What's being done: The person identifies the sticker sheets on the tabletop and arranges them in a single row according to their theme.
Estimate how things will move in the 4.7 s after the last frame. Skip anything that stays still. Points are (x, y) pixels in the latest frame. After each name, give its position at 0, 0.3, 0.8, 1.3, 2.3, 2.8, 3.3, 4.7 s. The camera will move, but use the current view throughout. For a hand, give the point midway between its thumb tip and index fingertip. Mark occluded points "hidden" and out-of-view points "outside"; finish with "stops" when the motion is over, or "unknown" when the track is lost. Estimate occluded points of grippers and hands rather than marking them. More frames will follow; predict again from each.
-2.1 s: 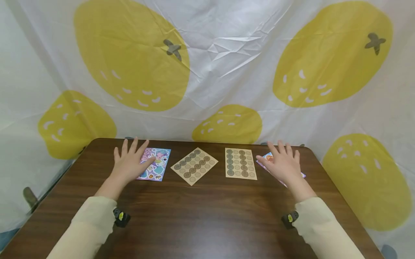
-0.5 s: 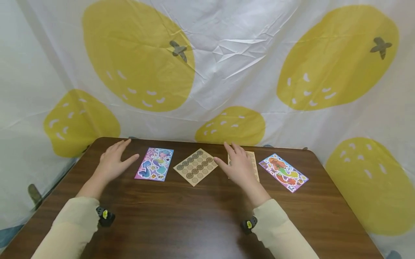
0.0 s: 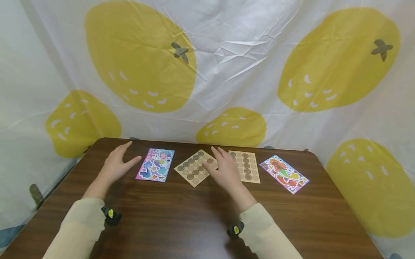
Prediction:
right hand: (210, 153) (203, 155) (195, 160) (186, 164) (176, 172) (173, 170) stops

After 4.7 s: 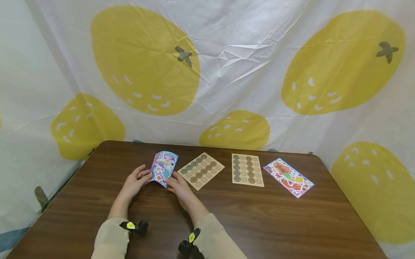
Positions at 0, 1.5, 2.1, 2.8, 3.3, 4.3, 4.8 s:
blue mermaid sticker sheet: (163, 168) (167, 162) (165, 160) (168, 159) (169, 160) (168, 167) (166, 171)
right hand: (175, 174) (175, 171) (175, 171) (179, 169) (183, 169) (184, 171) (184, 173)

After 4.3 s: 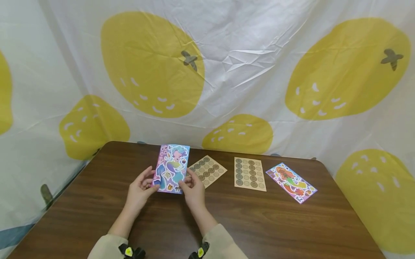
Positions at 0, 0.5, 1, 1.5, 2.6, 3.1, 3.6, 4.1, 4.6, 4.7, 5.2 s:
blue mermaid sticker sheet: (171, 168) (169, 172) (168, 176) (166, 182) (163, 193) (161, 197) (157, 202) (154, 208) (152, 212) (152, 213) (151, 215)
left hand: (161, 173) (160, 173) (159, 174) (158, 177) (156, 184) (154, 186) (152, 190) (149, 194) (148, 197) (149, 198) (149, 201)
right hand: (187, 173) (187, 175) (186, 177) (185, 181) (183, 190) (182, 190) (180, 192) (177, 197) (175, 201) stops

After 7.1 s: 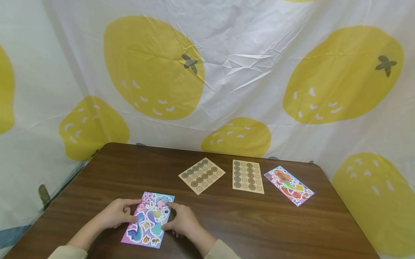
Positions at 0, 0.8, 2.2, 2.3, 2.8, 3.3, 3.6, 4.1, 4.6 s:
left hand: (148, 206) (149, 199) (172, 181) (175, 179) (187, 177) (196, 178) (202, 179) (213, 180) (227, 182)
right hand: (170, 210) (170, 208) (200, 193) (203, 192) (218, 188) (232, 185) (239, 184) (253, 183) (270, 186)

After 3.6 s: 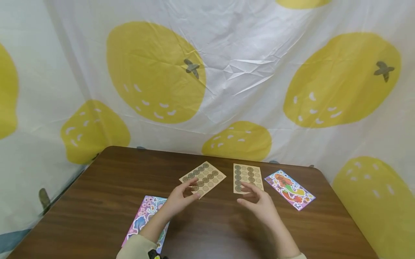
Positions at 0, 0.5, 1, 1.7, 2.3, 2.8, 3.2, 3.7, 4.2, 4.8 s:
left hand: (203, 182) (214, 183) (228, 186) (250, 191) (262, 192) (269, 192) (275, 193) (276, 194) (281, 198) (279, 198)
right hand: (240, 187) (254, 186) (271, 190) (291, 196) (303, 188) (305, 185) (304, 184) (306, 186) (303, 186) (302, 191)

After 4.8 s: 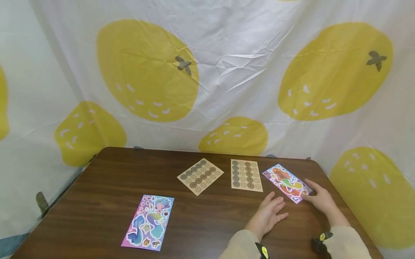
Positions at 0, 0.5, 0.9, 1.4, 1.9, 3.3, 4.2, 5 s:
orange-haired mermaid sticker sheet: (287, 183) (287, 185) (286, 187) (285, 187) (283, 187) (289, 179) (294, 177) (293, 179)

